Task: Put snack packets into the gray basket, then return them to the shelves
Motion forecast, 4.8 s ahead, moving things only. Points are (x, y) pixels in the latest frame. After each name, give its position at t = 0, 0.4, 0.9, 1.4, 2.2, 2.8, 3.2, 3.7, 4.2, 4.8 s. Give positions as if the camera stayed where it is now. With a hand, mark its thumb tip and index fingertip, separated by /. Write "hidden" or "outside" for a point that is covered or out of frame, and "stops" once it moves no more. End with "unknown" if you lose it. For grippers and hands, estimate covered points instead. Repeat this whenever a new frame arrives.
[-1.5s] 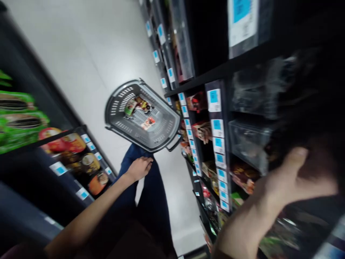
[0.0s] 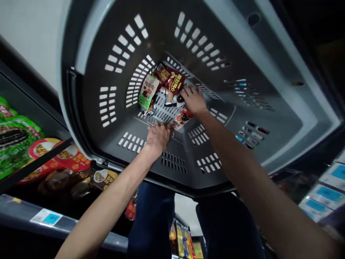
white packet with black print: hidden hidden hidden (198, 120) (198, 132) hidden hidden hidden hidden hidden
small black and brown snack packet: (170, 99) (170, 99) (170, 99) (169, 101) (171, 106) hidden hidden hidden hidden hidden
left hand: (165, 135)/(168, 127) (163, 133)/(166, 129) (159, 106)/(147, 103) (169, 113)/(160, 103) (172, 118)/(166, 115) unknown
right hand: (185, 99)/(180, 92) (190, 112)/(185, 105) (180, 126)/(180, 117) (194, 126)/(190, 120) (192, 139)/(195, 130) unknown

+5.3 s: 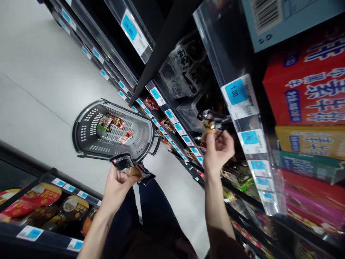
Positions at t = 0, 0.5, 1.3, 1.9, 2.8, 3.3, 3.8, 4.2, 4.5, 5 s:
small black and brown snack packet: (131, 168) (146, 167) hidden hidden hidden hidden hidden hidden hidden hidden
red and white snack packet: (126, 137) (126, 137) (126, 137) (126, 137) (127, 135) (122, 128) (112, 122) (122, 128) (121, 139) hidden
green and white snack packet: (104, 124) (104, 124) (104, 124) (104, 124) (110, 123) (105, 128) (100, 128) (94, 128) hidden hidden
maroon packet with yellow lettering: hidden hidden hidden hidden (114, 119) (105, 127) (107, 134) (102, 132) (97, 143) outside
maroon packet with yellow lettering: (117, 122) (117, 122) (117, 122) (117, 122) (117, 122) (117, 122) (110, 121) (122, 127) (127, 129) (173, 211)
left hand: (140, 174)/(129, 158) (152, 176)/(142, 167) (147, 169)/(149, 165) (122, 155)/(122, 153) (114, 129)/(107, 122) (110, 135)/(107, 133) (109, 138)/(108, 137) (105, 136)/(104, 132) (101, 147)/(99, 141) unknown
right hand: (209, 135)/(217, 132) (206, 136)/(201, 129) (214, 124)/(210, 125) (140, 156)/(137, 150) (124, 136)/(134, 136) (124, 134)/(127, 128) (111, 126)/(112, 121) (125, 134)/(125, 129) (128, 139)/(125, 137) (193, 252)/(162, 228)

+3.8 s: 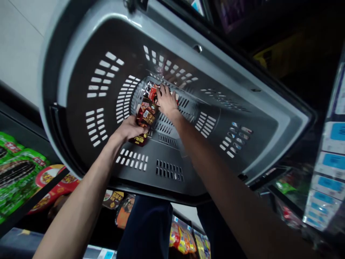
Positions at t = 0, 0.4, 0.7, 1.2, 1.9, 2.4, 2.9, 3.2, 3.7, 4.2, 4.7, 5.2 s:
red and white snack packet: (156, 94) (176, 113) (203, 199) hidden hidden hidden hidden hidden hidden hidden hidden hidden
green and white snack packet: (130, 112) (97, 129) hidden hidden hidden hidden hidden hidden hidden hidden hidden hidden
maroon packet with yellow lettering: (144, 121) (132, 131) outside hidden hidden hidden hidden hidden hidden hidden hidden hidden
maroon packet with yellow lettering: (152, 91) (173, 120) hidden hidden hidden hidden hidden hidden hidden hidden hidden hidden
left hand: (147, 131)/(146, 125) (138, 147)/(137, 128) unknown
right hand: (152, 101)/(155, 90) (175, 122)/(177, 110) (210, 182)/(193, 160) unknown

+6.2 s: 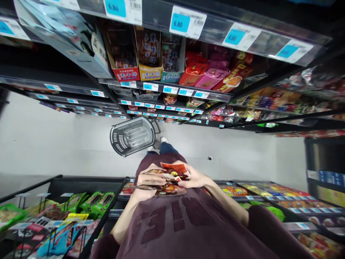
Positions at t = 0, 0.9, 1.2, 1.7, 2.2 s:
red and white snack packet: (175, 170) (192, 172) (206, 174) (198, 170) (179, 182)
maroon packet with yellow lettering: (166, 189) (168, 183) (170, 178) (153, 160) (146, 160)
maroon packet with yellow lettering: (174, 177) (175, 177) (163, 171) (139, 155) (130, 158)
left hand: (164, 187)/(165, 182) (166, 187)/(167, 181) (168, 185)/(169, 181) (158, 167)/(154, 157) (152, 168)/(148, 160)
right hand: (178, 185)/(167, 165) (182, 180)/(182, 176) (193, 183)/(193, 175) (209, 178)/(199, 166) (189, 190)/(187, 180)

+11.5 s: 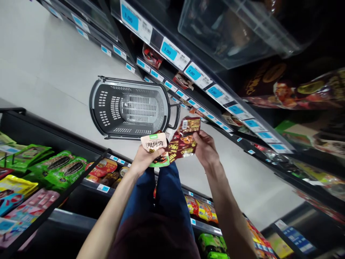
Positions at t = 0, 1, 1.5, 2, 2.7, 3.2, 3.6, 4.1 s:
green and white snack packet: (155, 148) (157, 173) (171, 167) (172, 163) (174, 157) (185, 165) (203, 169) (227, 184)
maroon packet with yellow lettering: (181, 146) (180, 157) (175, 146) (185, 158) (186, 146) (194, 153) (212, 154) (237, 165)
maroon packet with yellow lettering: (189, 127) (168, 150) (172, 133) (189, 151) (177, 129) (191, 138) (215, 141) (241, 150)
left hand: (165, 150)/(163, 142) (153, 177)/(156, 175) (177, 169)/(180, 165) (173, 173)/(181, 175) (186, 164)/(186, 165) (192, 166)/(194, 167) (210, 171)/(217, 171) (220, 185)/(242, 193)
right hand: (193, 134)/(192, 134) (182, 146)/(182, 143) (186, 146)/(189, 149) (186, 168)/(184, 151) (183, 154)/(185, 145) (228, 161)/(212, 141) (208, 162)/(205, 147) (230, 182)/(224, 158)

